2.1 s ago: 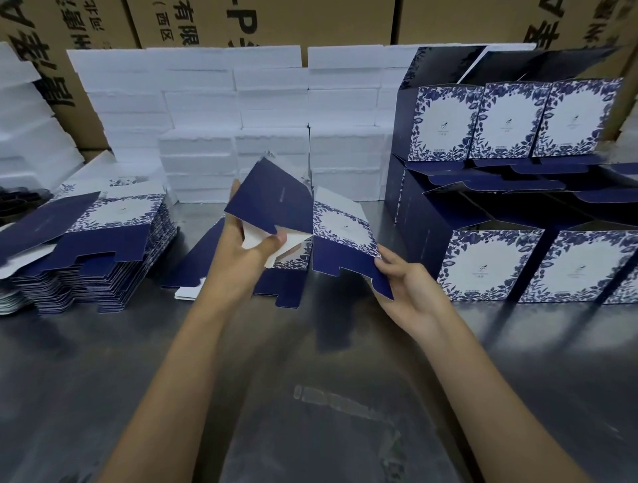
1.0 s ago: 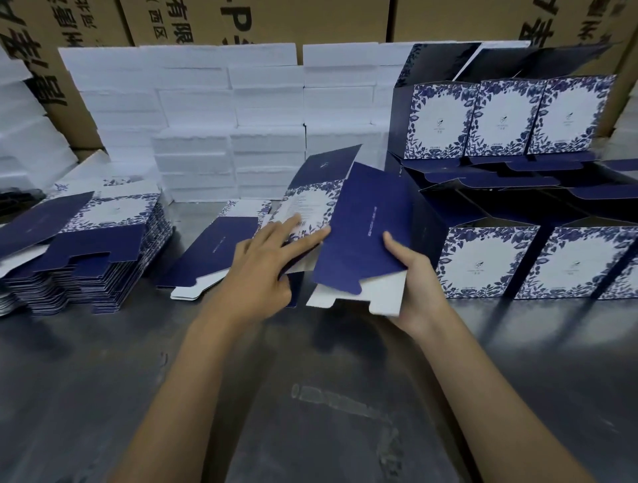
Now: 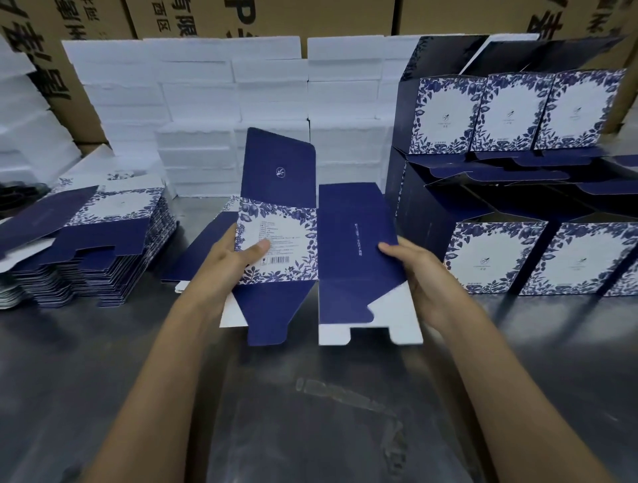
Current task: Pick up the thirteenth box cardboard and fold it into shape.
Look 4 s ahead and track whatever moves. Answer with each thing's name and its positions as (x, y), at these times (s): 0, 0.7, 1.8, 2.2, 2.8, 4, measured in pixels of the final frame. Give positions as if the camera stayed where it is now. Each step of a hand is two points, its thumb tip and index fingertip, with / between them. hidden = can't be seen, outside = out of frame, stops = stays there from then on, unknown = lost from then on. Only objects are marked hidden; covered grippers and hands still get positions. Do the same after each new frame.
navy and white floral cardboard box: (318, 245) (325, 263) (347, 242) (338, 242) (335, 240) (332, 240)
left hand: (271, 240)/(270, 218) (265, 223)/(278, 235) (327, 252)/(328, 207) (329, 234)/(318, 212) (316, 247)/(328, 219) (315, 249)/(326, 220)
right hand: (376, 246)/(365, 235) (389, 228)/(374, 223) (397, 244)/(385, 242) (357, 251)/(370, 220) (352, 266)/(372, 254) (357, 277)/(384, 287)

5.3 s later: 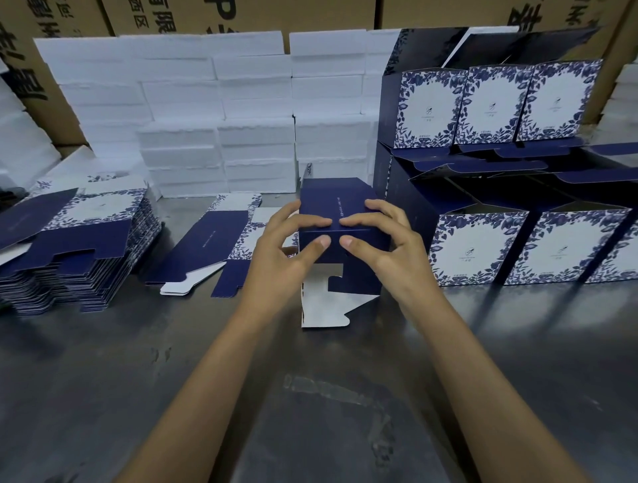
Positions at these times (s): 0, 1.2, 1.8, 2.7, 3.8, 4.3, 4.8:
navy and white floral cardboard box: (339, 239) (336, 239) (321, 221) (333, 238) (334, 237) (335, 234) (334, 231)
left hand: (326, 238)/(331, 221) (313, 232)/(319, 211) (317, 271)/(317, 275) (328, 239)/(326, 224) (325, 257)/(337, 235) (335, 266)/(333, 233) (332, 268)/(300, 205)
right hand: (340, 241)/(342, 222) (361, 231)/(363, 196) (347, 233)/(357, 196) (339, 241)/(338, 222) (359, 238)/(354, 214) (373, 269)/(355, 227) (328, 265)/(358, 224)

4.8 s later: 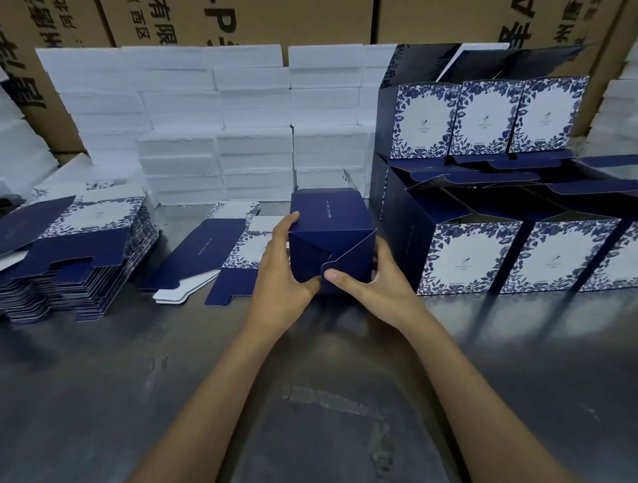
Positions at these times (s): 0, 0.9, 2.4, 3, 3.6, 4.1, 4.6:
navy and white floral cardboard box: (332, 239) (347, 242) (334, 254) (344, 256) (345, 255) (350, 256) (349, 261)
left hand: (330, 276)/(299, 213) (335, 279)/(319, 217) (308, 237)/(294, 249) (304, 222)/(292, 238) (312, 195)/(297, 216) (320, 213)/(312, 209) (320, 227)/(311, 211)
right hand: (326, 273)/(356, 233) (347, 250)/(372, 233) (351, 233)/(363, 224) (367, 238)/(369, 206) (370, 238)/(368, 218) (401, 196)/(378, 206) (364, 220)/(385, 237)

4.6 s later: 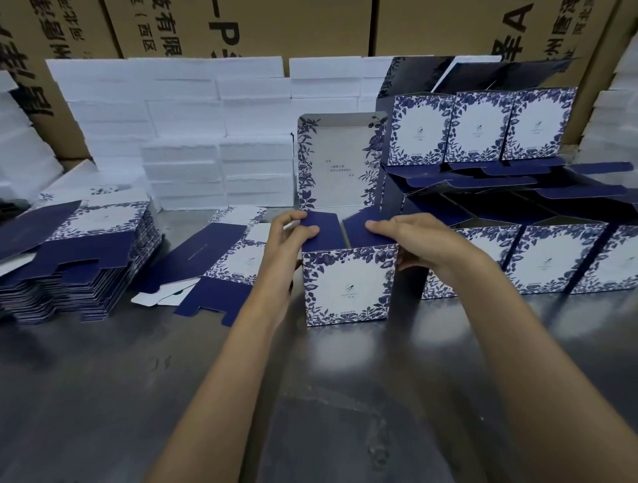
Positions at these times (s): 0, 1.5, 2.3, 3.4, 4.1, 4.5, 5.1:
navy and white floral cardboard box: (348, 263) (348, 282) (351, 286) (352, 278) (350, 275) stops
left hand: (319, 230)/(311, 215) (305, 227)/(309, 221) (331, 213)/(334, 226) (304, 209)/(307, 223) (343, 265)/(337, 254) (335, 266)/(337, 251) (329, 270)/(334, 250)
right hand: (362, 224)/(382, 240) (383, 233)/(363, 225) (357, 224)/(353, 226) (356, 205)/(359, 209) (357, 269)/(352, 251) (367, 267)/(361, 242) (386, 269)/(383, 238)

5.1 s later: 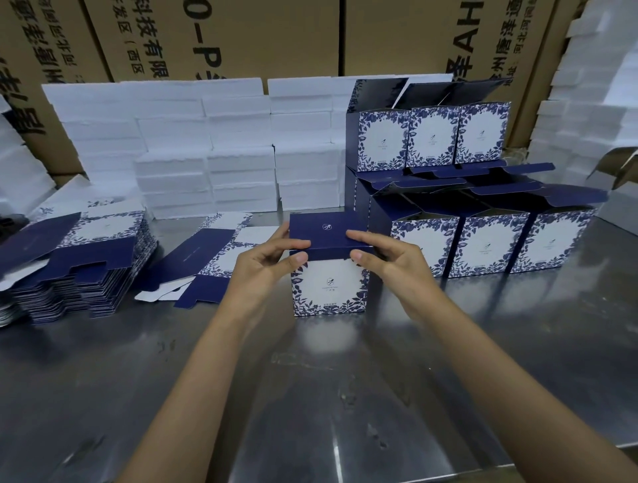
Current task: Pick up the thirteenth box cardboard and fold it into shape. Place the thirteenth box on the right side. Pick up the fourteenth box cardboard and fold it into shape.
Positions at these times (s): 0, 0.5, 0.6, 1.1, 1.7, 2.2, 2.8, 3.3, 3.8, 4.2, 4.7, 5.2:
navy and white floral cardboard box: (329, 264) (317, 213) (320, 178) (493, 120) (506, 148) (506, 142) stops
navy and white floral cardboard box: (213, 257) (213, 257) (213, 257) (213, 257) (213, 257) (213, 257) (222, 255) (236, 252) (283, 241) (291, 230) (291, 219) (305, 243)
left hand: (306, 259)/(309, 242) (292, 201)/(276, 170) (296, 162)/(272, 132) (487, 84)/(477, 73) (492, 137)/(492, 99) (450, 134)/(456, 111) (226, 266)/(209, 257) (237, 261)/(227, 238) (242, 245)/(208, 240) (262, 259)/(249, 246) (250, 257)/(259, 215) (268, 256)/(258, 222)
right hand: (351, 256)/(349, 231) (336, 206)/(337, 197) (347, 155)/(361, 162) (531, 64)/(531, 76) (523, 135)/(546, 125) (470, 132)/(484, 93) (277, 277)/(276, 279) (267, 262)/(277, 247) (329, 255)/(334, 233) (330, 255)/(339, 234) (339, 229)/(318, 244) (336, 247)/(327, 248)

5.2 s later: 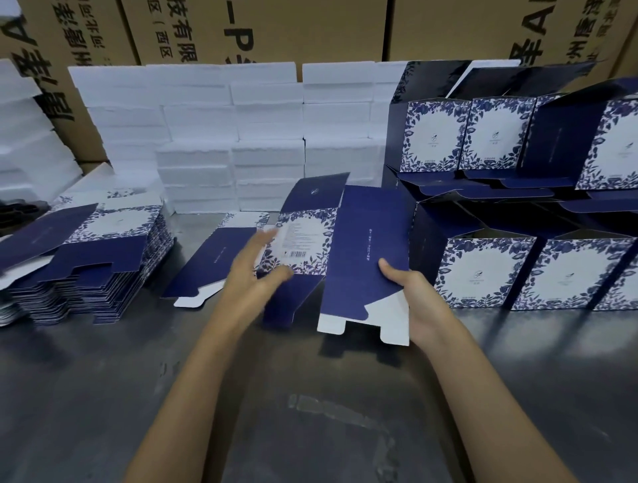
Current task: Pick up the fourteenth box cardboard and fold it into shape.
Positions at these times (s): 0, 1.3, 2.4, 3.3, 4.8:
navy and white floral cardboard box: (334, 251) (316, 284) (327, 250) (334, 258) (335, 250)
left hand: (292, 269)/(282, 228) (250, 242)/(260, 243) (298, 266)/(271, 227) (324, 257)/(313, 235) (327, 256)/(335, 235)
right hand: (373, 262)/(361, 262) (379, 255)/(360, 256) (382, 260)/(373, 250) (344, 267)/(366, 242) (360, 283)/(392, 299)

